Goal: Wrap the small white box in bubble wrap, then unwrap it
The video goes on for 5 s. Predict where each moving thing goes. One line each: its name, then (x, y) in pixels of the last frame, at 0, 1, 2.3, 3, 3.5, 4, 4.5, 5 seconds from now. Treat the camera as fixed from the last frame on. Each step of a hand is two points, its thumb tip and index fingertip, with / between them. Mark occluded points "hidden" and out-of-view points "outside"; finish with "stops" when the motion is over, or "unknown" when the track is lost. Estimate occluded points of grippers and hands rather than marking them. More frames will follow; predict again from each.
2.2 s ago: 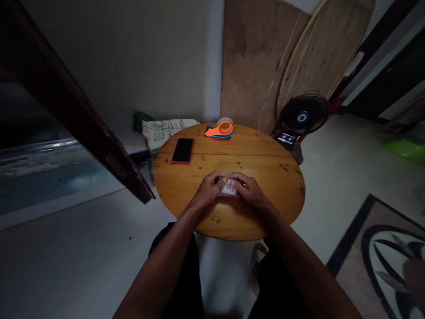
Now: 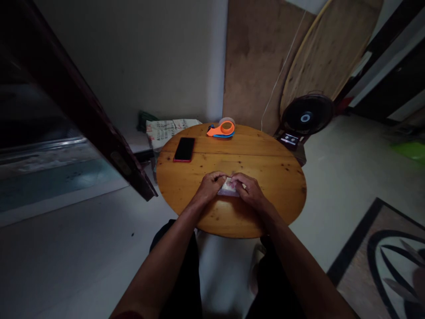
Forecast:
smartphone with red case: (185, 149) (185, 149) (185, 149) (185, 149) (187, 146) (190, 158) (195, 192) (182, 199)
left hand: (228, 178)/(231, 180) (226, 181)/(227, 174) (222, 176)/(227, 173) (200, 168)/(202, 161) (196, 159)/(185, 147) (189, 174)/(177, 159) (173, 190)/(188, 179) (169, 187)/(190, 186)
right hand: (235, 183)/(231, 186) (229, 191)/(228, 180) (232, 187)/(231, 176) (243, 178)/(243, 172) (243, 175)/(245, 167) (247, 176)/(244, 171) (211, 199)/(203, 197) (199, 207)/(197, 192)

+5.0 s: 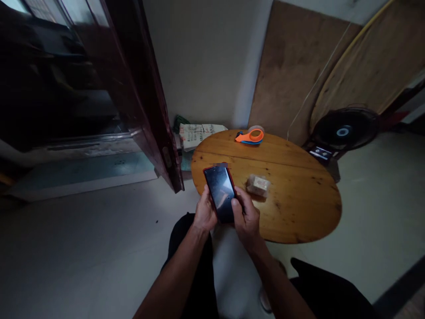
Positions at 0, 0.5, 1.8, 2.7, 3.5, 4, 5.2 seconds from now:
smartphone with red case: (221, 192) (223, 198) (229, 199) (230, 200) (231, 200) (246, 186) (229, 176)
right hand: (235, 202)/(233, 188) (240, 205)/(236, 195) (247, 207)/(243, 198) (249, 208)/(245, 200) (253, 206)/(244, 198) (269, 196)/(261, 187) (305, 201)/(297, 198)

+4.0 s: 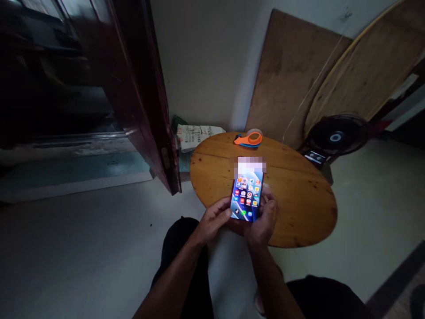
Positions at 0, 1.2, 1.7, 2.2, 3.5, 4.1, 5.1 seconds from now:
small white box: (259, 188) (259, 188) (259, 188) (259, 188) (260, 189) (261, 189) (265, 178)
bubble wrap sheet: (258, 189) (258, 189) (258, 189) (258, 189) (260, 191) (260, 191) (268, 181)
smartphone with red case: (247, 190) (229, 179) (217, 156) hidden (216, 149) stops
left hand: (231, 209)/(237, 198) (224, 205)/(227, 190) (217, 162)/(220, 156) unknown
right hand: (272, 200)/(263, 191) (305, 205)/(296, 202) (305, 210)/(296, 206) (297, 211)/(292, 207) (296, 211)/(290, 206) (262, 179)/(264, 177) (269, 169)/(264, 171)

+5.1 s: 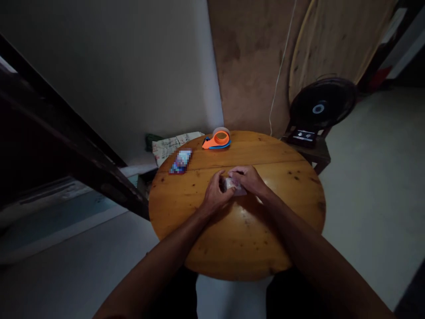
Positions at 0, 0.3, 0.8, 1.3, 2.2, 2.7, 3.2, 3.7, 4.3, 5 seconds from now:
small white box: (232, 184) (231, 183) (232, 183) (234, 184) (234, 184) (233, 183) (237, 185) (238, 197) (233, 196) (231, 194)
left hand: (232, 189)/(225, 172) (232, 188)/(227, 172) (231, 188)/(229, 174) (232, 188)/(229, 175) (232, 188)/(229, 174) (232, 187)/(229, 174) (233, 191)/(233, 180) (232, 188)/(232, 189) (222, 182)/(220, 184) (215, 180)/(216, 181)
right hand: (231, 174)/(228, 176) (233, 176)/(228, 176) (235, 177)/(230, 179) (240, 178)/(237, 182) (238, 170)/(235, 171) (236, 176)/(233, 177) (248, 160)/(246, 165) (242, 170)/(242, 166) (251, 161)/(255, 151) (251, 176)/(255, 178)

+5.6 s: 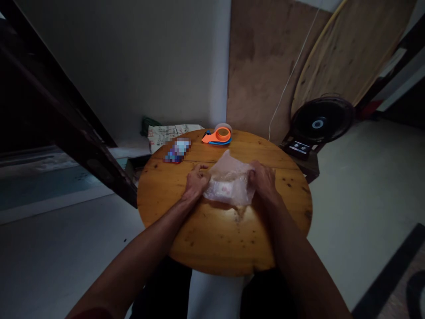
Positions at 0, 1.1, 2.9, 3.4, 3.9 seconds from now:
small white box: (224, 190) (224, 190) (231, 184) (271, 179) (273, 178)
bubble wrap sheet: (228, 182) (226, 182) (223, 187) (225, 190) (216, 180)
left hand: (210, 175)/(209, 168) (223, 230)/(228, 229) (230, 210)/(223, 173) (232, 214)/(227, 178) (232, 206)/(229, 183)
right hand: (252, 171)/(248, 168) (255, 168)/(253, 164) (233, 190)/(232, 184) (274, 179)/(281, 174) (204, 186)/(203, 184)

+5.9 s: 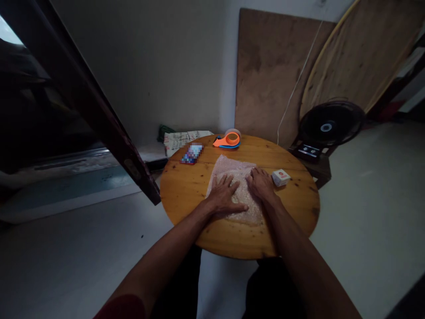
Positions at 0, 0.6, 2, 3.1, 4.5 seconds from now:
small white box: (281, 178) (281, 178) (239, 183) (234, 189) (233, 189)
left hand: (246, 209)/(240, 183) (247, 212)/(242, 184) (247, 213)/(242, 184) (232, 211)/(229, 180) (224, 203)/(229, 184)
right hand: (249, 175)/(251, 174) (255, 175)/(254, 174) (240, 188)/(231, 175) (235, 197)/(230, 179) (237, 197)/(233, 186)

